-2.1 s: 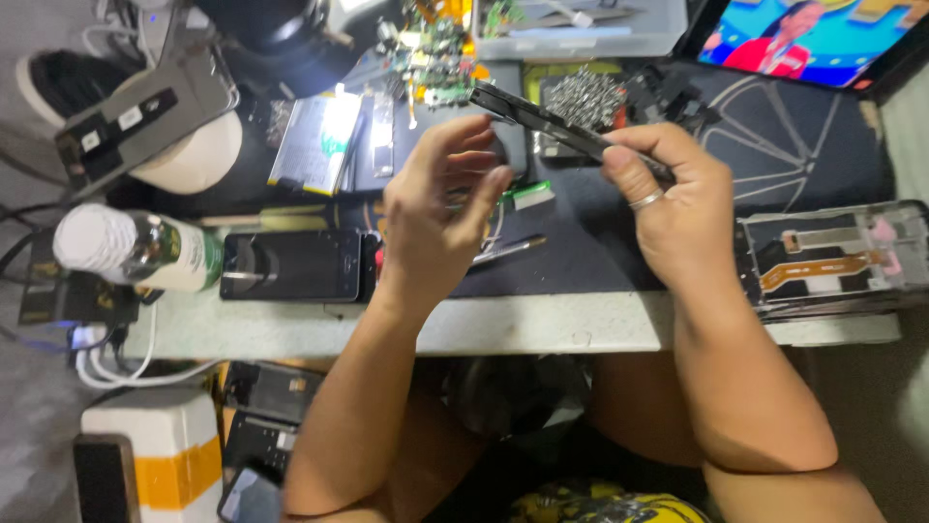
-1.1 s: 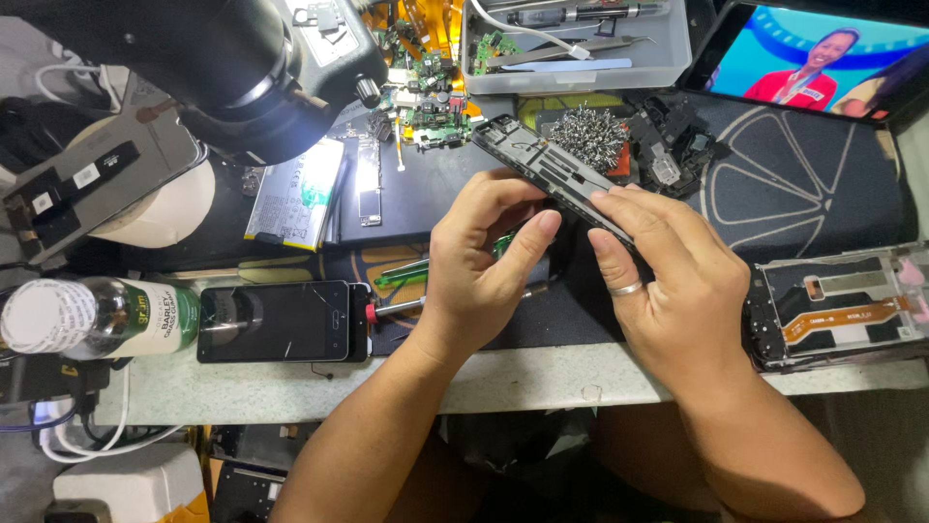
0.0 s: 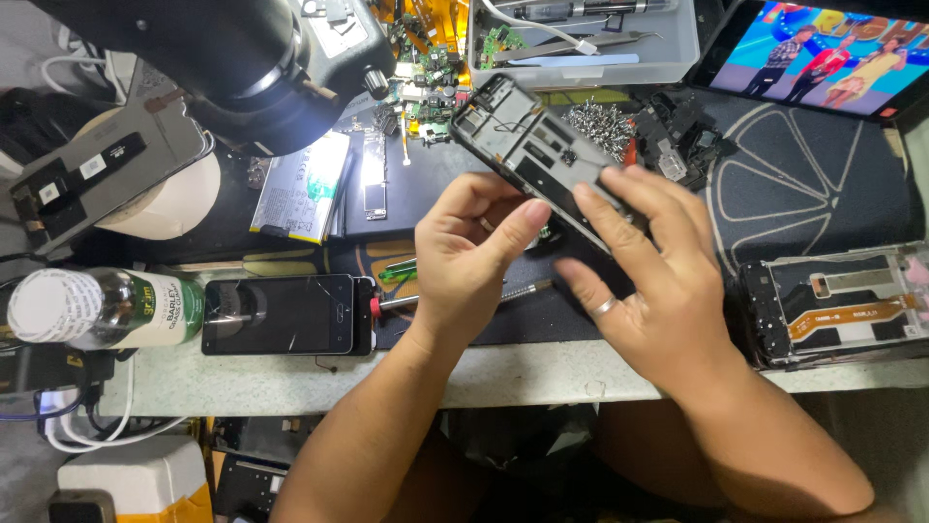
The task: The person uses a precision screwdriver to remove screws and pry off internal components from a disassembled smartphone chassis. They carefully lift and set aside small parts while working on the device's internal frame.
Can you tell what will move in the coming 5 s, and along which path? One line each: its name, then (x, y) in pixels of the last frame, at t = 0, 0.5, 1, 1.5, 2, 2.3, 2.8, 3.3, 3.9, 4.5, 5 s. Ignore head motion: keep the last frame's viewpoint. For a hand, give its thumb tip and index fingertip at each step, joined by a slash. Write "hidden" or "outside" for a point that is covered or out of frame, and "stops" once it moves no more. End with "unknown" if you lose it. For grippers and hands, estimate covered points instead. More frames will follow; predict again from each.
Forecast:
smartphone chassis frame: (552, 167) (559, 185) (544, 186) (589, 266) (581, 268) (574, 275) (573, 274) (563, 292) (556, 298) (570, 314) (542, 440)
metal precision craft knife: (508, 295) (508, 295) hidden hidden hidden hidden hidden hidden hidden hidden (398, 341)
left hand: (537, 210)/(528, 194) (545, 214)/(535, 190) (552, 231)/(541, 207) (550, 291)/(540, 282) (549, 286)/(537, 281) (539, 276)/(535, 271) (535, 272)/(531, 269) (525, 278)/(526, 272) (529, 276)/(531, 270) (543, 303)/(541, 291) (393, 350)/(385, 341)
right hand: (566, 268)/(585, 200) (592, 236)/(585, 193) (553, 306)/(564, 231) (630, 236)/(648, 199) (622, 230)/(629, 200) (615, 232)/(627, 197) (614, 236)/(629, 207) (611, 244)/(619, 217) (609, 246)/(612, 224) (598, 303)/(592, 229) (571, 417)/(522, 375)

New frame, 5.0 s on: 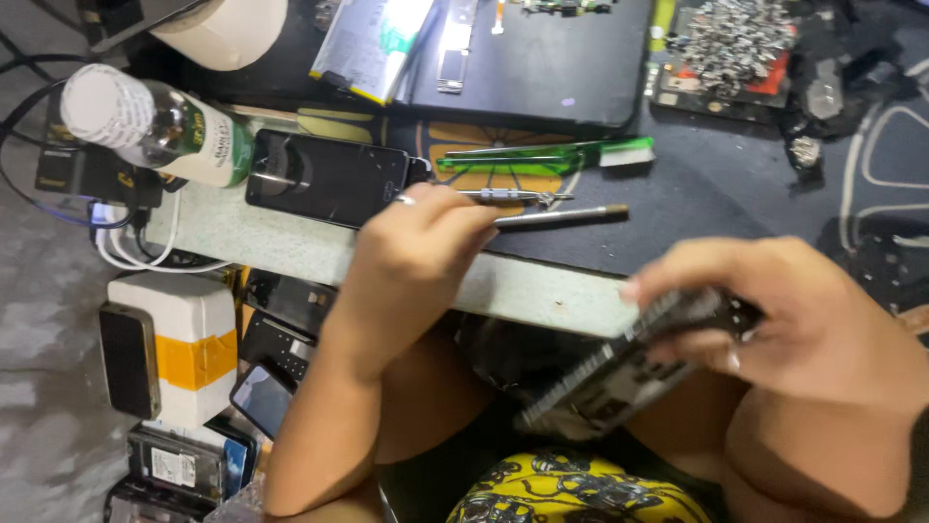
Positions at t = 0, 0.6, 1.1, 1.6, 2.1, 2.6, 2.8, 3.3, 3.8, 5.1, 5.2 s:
smartphone chassis frame: (633, 366) (702, 197) (669, 221) (654, 228) (656, 227) (656, 228) (657, 228) (653, 230) (662, 227) stops
metal precision craft knife: (530, 219) (441, 164) (630, 270) (646, 293) (646, 289) (677, 305) (659, 290) (628, 269) (674, 301) (653, 284) (644, 277)
left hand: (493, 228)/(490, 215) (496, 187)/(486, 163) (696, 242)/(681, 227) (715, 247)/(705, 242) (713, 246)/(707, 239) (712, 248)/(722, 243) (714, 236)/(712, 238) (703, 237)/(694, 222) (716, 246)/(723, 240) (724, 228)/(717, 226) (716, 230)/(699, 227)
right hand: (670, 353)/(635, 296) (758, 177)/(772, 130) (732, 217)/(734, 184) (716, 225)/(720, 199) (718, 221)/(720, 196) (720, 221)/(720, 193) (720, 219)/(719, 194) (716, 222)/(720, 196) (722, 219)/(727, 196) stops

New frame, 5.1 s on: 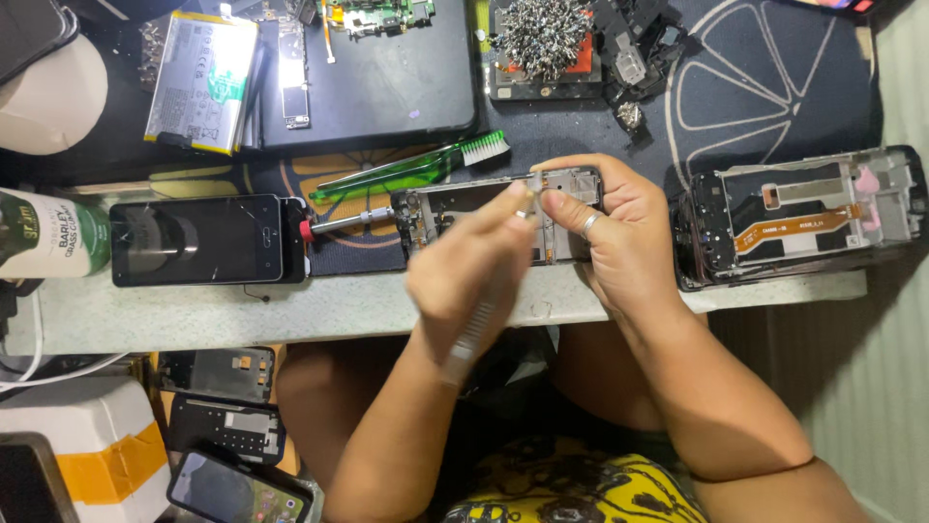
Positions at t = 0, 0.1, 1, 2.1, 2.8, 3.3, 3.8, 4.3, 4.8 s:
metal precision craft knife: (491, 288) (483, 283) (506, 287) (502, 288) (463, 280) (481, 284) (462, 288) (456, 290) (400, 243)
left hand: (536, 216)/(526, 218) (531, 219)/(512, 223) (532, 224)/(525, 232) (534, 223)/(528, 232) (504, 220)/(483, 226) (521, 225)/(512, 234) (502, 224)/(486, 233) (502, 229)/(488, 235) (484, 221)/(457, 211)

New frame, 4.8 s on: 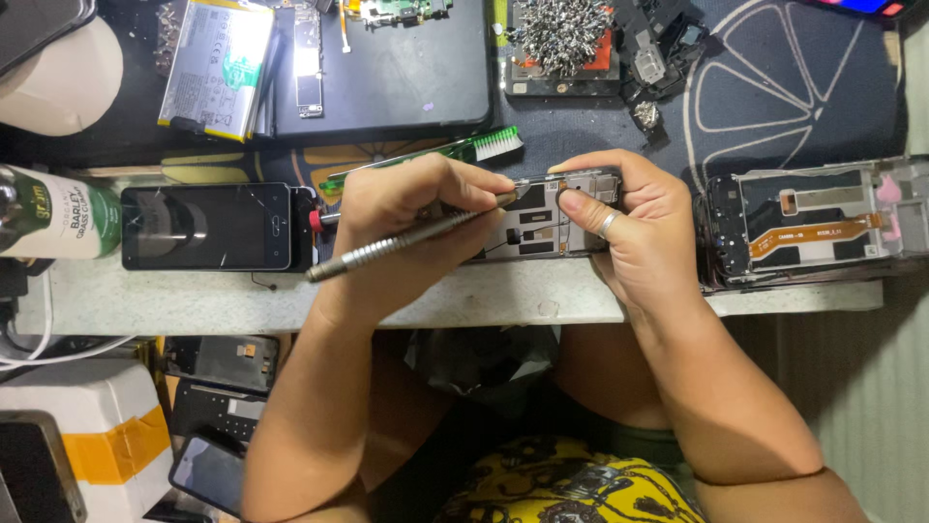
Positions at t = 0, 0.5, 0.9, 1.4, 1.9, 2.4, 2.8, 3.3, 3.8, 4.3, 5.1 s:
smartphone chassis frame: (514, 216) (519, 214) (517, 216) (519, 215) (519, 216) (517, 217) (519, 216) (519, 215) (526, 211) (528, 193) (528, 193)
metal precision craft knife: (418, 234) (450, 258) (435, 247) (438, 252) (434, 250) (436, 250) (463, 288) (455, 279) (449, 280) (458, 293) (462, 282)
left hand: (501, 215)/(474, 204) (508, 215)/(493, 218) (501, 212)/(480, 209) (505, 212)/(489, 211) (505, 216)/(486, 208) (508, 217)/(489, 209) (513, 225)/(504, 221) (508, 222)/(500, 221) (494, 219)/(484, 227) (513, 235)/(501, 241) (524, 225)/(502, 234)
right hand: (562, 199)/(564, 171) (566, 195)/(567, 165) (565, 197)/(566, 167) (566, 195)/(567, 165) (567, 196)/(569, 166) (566, 197)/(567, 167) (569, 194)/(570, 164) (567, 196)/(568, 166) (571, 200)/(579, 171) stops

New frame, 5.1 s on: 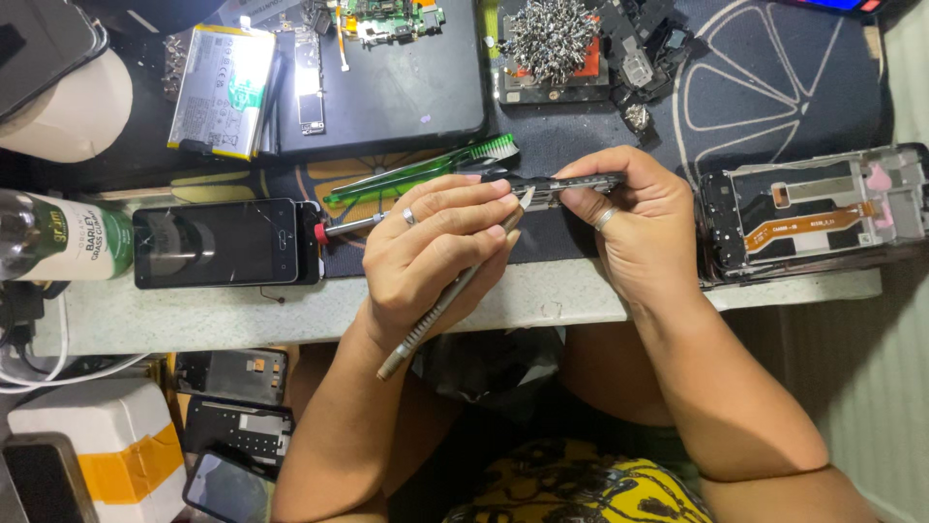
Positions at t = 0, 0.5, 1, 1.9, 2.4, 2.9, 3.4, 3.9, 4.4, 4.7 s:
metal precision craft knife: (457, 285) (452, 282) (452, 278) (452, 266) (447, 261) (459, 268) (453, 262) (447, 266) (456, 263) (456, 264)
left hand: (516, 226)/(494, 236) (513, 224)/(493, 240) (513, 221)/(492, 233) (509, 215)/(498, 224) (505, 214)/(491, 220) (505, 211)/(491, 222) (499, 198)/(485, 211) stops
right hand: (564, 193)/(572, 171) (562, 193)/(570, 174) (562, 192)/(570, 172) (578, 169)/(569, 155) (571, 173)/(544, 167) (567, 153)/(572, 162) (589, 169)/(585, 174) (551, 169)/(559, 162) (594, 200)/(593, 184) (607, 180)/(607, 163)

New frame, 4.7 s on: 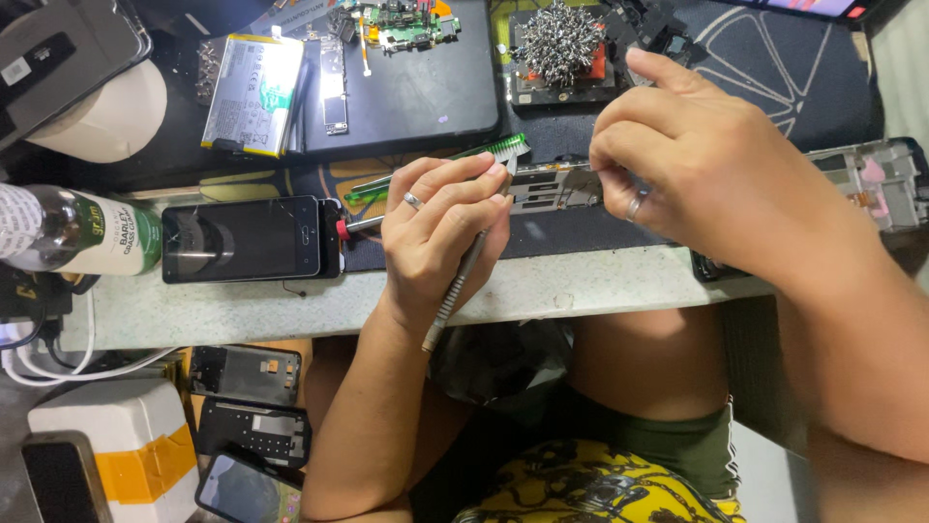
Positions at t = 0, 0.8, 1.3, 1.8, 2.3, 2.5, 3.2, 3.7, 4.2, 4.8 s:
smartphone chassis frame: (514, 192) (519, 187) (522, 187) (525, 171) (519, 202) stops
metal precision craft knife: (469, 257) (468, 258) (468, 255) (468, 255) (488, 266) (492, 263) (487, 255) (486, 256) (496, 259) (485, 262)
left hand: (503, 196)/(494, 209) (506, 194)/(496, 207) (508, 195)/(498, 205) (515, 196)/(498, 202) (538, 207)/(528, 201) (542, 203)/(530, 199) (539, 198)/(524, 195) (539, 199)/(523, 197) (536, 208)/(528, 200) (535, 210)/(521, 205)
right hand: (611, 176)/(611, 158) (609, 244)/(622, 231) (587, 198)/(609, 181) (566, 170)/(565, 148) (576, 159)/(563, 122) (577, 156)/(564, 122) (578, 161)/(567, 129) (577, 162)/(566, 131) (580, 162)/(567, 130) (579, 164)/(569, 138)

